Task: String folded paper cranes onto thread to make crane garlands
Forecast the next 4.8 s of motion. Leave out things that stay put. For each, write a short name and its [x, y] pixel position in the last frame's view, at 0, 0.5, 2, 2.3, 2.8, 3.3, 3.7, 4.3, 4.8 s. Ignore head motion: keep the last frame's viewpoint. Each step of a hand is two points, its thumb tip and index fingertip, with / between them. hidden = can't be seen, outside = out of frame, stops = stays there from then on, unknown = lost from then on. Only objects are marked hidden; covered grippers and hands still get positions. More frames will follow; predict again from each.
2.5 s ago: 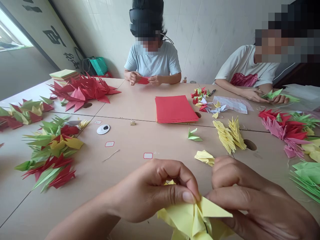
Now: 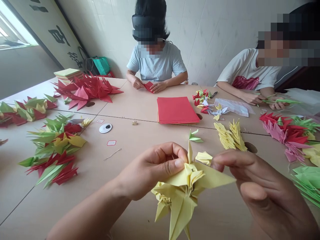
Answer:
string of yellow paper cranes: [182, 190] [183, 198] [184, 184] [193, 184] [192, 191] [188, 189] [181, 194] [174, 196] [177, 194]
left hand: [187, 160]/[187, 167] [183, 152]/[184, 156] unknown
right hand: [236, 188]/[216, 163] [205, 177]/[202, 155] [234, 164]/[236, 166] [243, 158]/[247, 159] [247, 158]/[251, 160] [240, 169]/[249, 171] [227, 178]/[229, 179] [203, 163]/[200, 154] [205, 164]/[204, 159]

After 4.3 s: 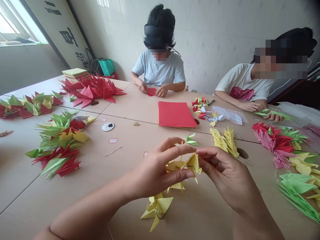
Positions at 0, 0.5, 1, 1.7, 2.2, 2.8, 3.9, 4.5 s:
left hand: [192, 173]/[196, 153] [185, 163]/[185, 157] [180, 159]/[187, 160] [187, 173]/[185, 172] [186, 175]/[186, 169] [185, 168]/[183, 167] [190, 171]/[182, 164] [191, 169]/[181, 161]
right hand: [196, 159]/[194, 152] [198, 160]/[197, 155] [192, 160]/[189, 163] [188, 162]/[186, 168] [186, 164]/[184, 165] [183, 164]/[186, 170] [186, 161]/[187, 164] [195, 165]/[189, 166]

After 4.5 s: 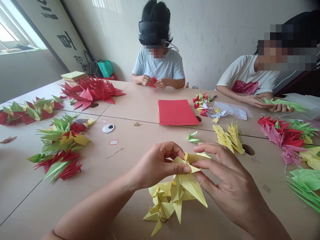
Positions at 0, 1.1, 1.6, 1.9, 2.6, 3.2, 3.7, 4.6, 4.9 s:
string of yellow paper cranes: [176, 189] [175, 192] [174, 195] [175, 194] [174, 192] [173, 191] [176, 190] [179, 199] [180, 200]
left hand: [193, 170]/[183, 161] [189, 173]/[186, 164] [181, 172]/[185, 165] [182, 172]/[185, 164] [186, 171]/[186, 162] [193, 163]/[184, 162] [192, 163]/[187, 165] [193, 169]/[193, 176] [196, 169]/[193, 177]
right hand: [198, 165]/[191, 167] [197, 168]/[193, 172] [195, 165]/[193, 174] [195, 166]/[193, 172] [197, 165]/[195, 172] [194, 166]/[191, 171] [197, 169]/[193, 167] [199, 176]/[197, 176] [199, 177]/[197, 178]

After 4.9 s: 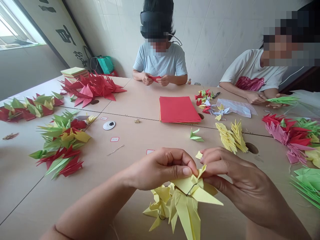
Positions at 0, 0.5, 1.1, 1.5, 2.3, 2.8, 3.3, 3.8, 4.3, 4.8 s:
string of yellow paper cranes: [182, 200] [184, 202] [188, 199] [190, 197] [189, 198] [191, 206] [187, 215] [190, 217] [191, 217] [194, 214]
left hand: [200, 169]/[195, 176] [199, 170]/[196, 178] [203, 193]/[193, 171] [195, 191]/[192, 173] [197, 184]/[193, 172] [201, 183]/[199, 189] [207, 192]/[199, 191] [202, 193]/[202, 200] [201, 193]/[200, 200] [211, 232]/[200, 196]
right hand: [202, 177]/[200, 178] [205, 175]/[202, 179] [211, 187]/[206, 189] [207, 181]/[202, 184] [208, 187]/[204, 192] [215, 184]/[208, 180] [213, 195]/[206, 198] [211, 201]/[210, 204] [213, 201]/[212, 201] [214, 197]/[214, 202]

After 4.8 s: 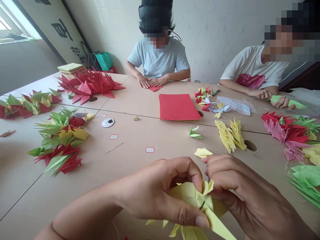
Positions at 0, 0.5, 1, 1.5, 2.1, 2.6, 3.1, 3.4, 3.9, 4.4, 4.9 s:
string of yellow paper cranes: [193, 210] [192, 206] [187, 198] [182, 193] [183, 180] [178, 188] [178, 177] [180, 180] [180, 178] [184, 182] [174, 182]
left hand: [209, 228]/[199, 192] [206, 212]/[196, 185] [205, 195]/[191, 171] [200, 169]/[195, 161] [182, 169]/[202, 154] [183, 200]/[191, 178] [159, 176]/[159, 154] [154, 188]/[160, 170] [132, 171]/[138, 160] [140, 184]/[143, 161] [128, 188]/[137, 180]
right hand: [213, 194]/[212, 198] [213, 186]/[210, 189] [211, 185]/[207, 187] [210, 169]/[206, 158] [224, 148]/[220, 141] [227, 156]/[222, 149] [215, 183]/[213, 175] [219, 191]/[216, 181] [237, 185]/[232, 176] [224, 193]/[219, 179] [213, 195]/[209, 180]

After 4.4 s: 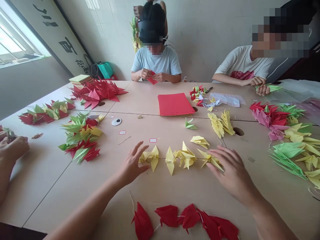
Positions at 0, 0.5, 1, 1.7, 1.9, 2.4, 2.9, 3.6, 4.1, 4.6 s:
string of yellow paper cranes: [181, 159] [174, 159] [172, 161] [165, 158] [170, 167] [167, 170] [166, 167] [167, 164] [168, 165] [166, 163]
left hand: [148, 164]/[148, 147] [138, 166]/[144, 160] [128, 157]/[128, 159] [118, 154]/[117, 156] [126, 159]/[125, 162] [126, 159]/[125, 162] [116, 154]/[115, 156] [119, 150]/[114, 153] stops
right hand: [211, 162]/[208, 153] [204, 166]/[201, 157] [204, 168]/[203, 159] [203, 160]/[197, 154] [196, 162]/[189, 154] [184, 169]/[177, 165] [216, 165]/[213, 153] [227, 168]/[219, 162] [225, 160]/[221, 157] [213, 163]/[208, 156]

